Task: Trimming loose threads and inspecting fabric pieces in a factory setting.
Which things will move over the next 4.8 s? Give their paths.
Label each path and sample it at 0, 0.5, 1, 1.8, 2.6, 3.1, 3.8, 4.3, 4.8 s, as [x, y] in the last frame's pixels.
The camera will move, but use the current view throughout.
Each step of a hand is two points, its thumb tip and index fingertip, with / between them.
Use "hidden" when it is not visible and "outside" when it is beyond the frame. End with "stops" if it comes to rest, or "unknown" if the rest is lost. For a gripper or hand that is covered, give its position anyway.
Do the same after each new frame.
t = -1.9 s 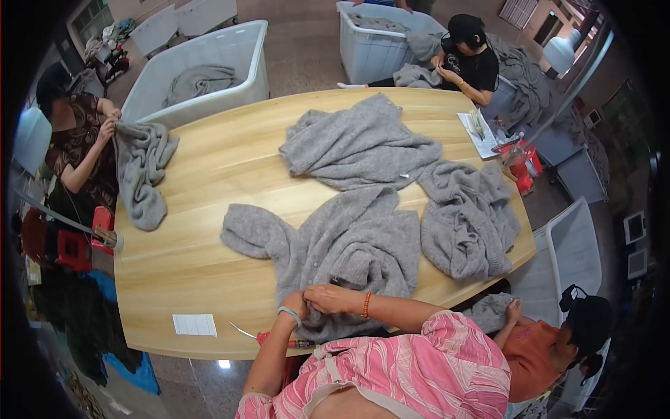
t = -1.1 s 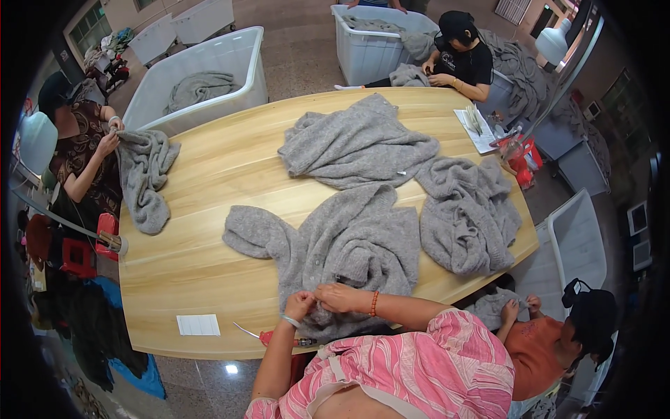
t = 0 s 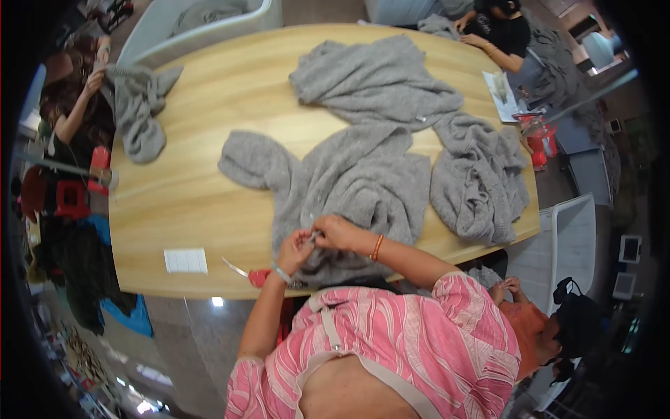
left hand: [312, 241]/[311, 233] [308, 237]/[308, 235] [306, 235]/[306, 233] [308, 242]/[309, 241] [293, 235]/[287, 223] [312, 236]/[310, 238] [315, 245]/[311, 242] [311, 243]/[308, 240] [304, 236]/[303, 233]
right hand: [319, 239]/[316, 232] [322, 237]/[320, 233] [321, 235]/[317, 235] [320, 241]/[319, 241] [319, 227]/[316, 224] [313, 223]/[319, 230] [319, 239]/[319, 235] [314, 238]/[312, 232] [317, 234]/[317, 231]

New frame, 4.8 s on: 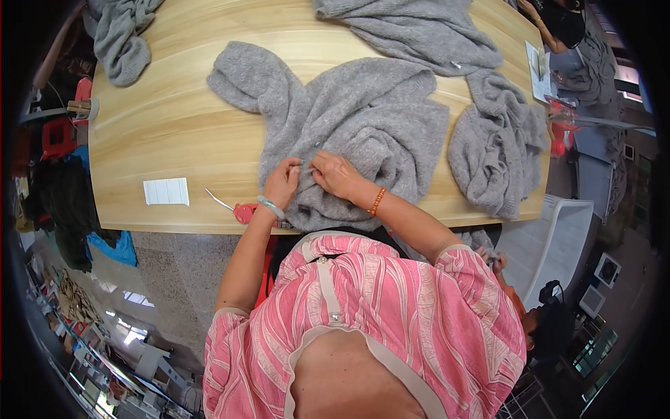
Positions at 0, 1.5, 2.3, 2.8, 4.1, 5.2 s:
left hand: [302, 171]/[301, 167] [310, 164]/[311, 164] [311, 173]/[311, 165] [301, 172]/[303, 168] [305, 180]/[306, 176] [278, 173]/[275, 162]
right hand: [317, 172]/[317, 168] [319, 173]/[313, 163] [320, 169]/[317, 162] [318, 176]/[319, 173] [324, 182]/[324, 180] [328, 163]/[326, 158]

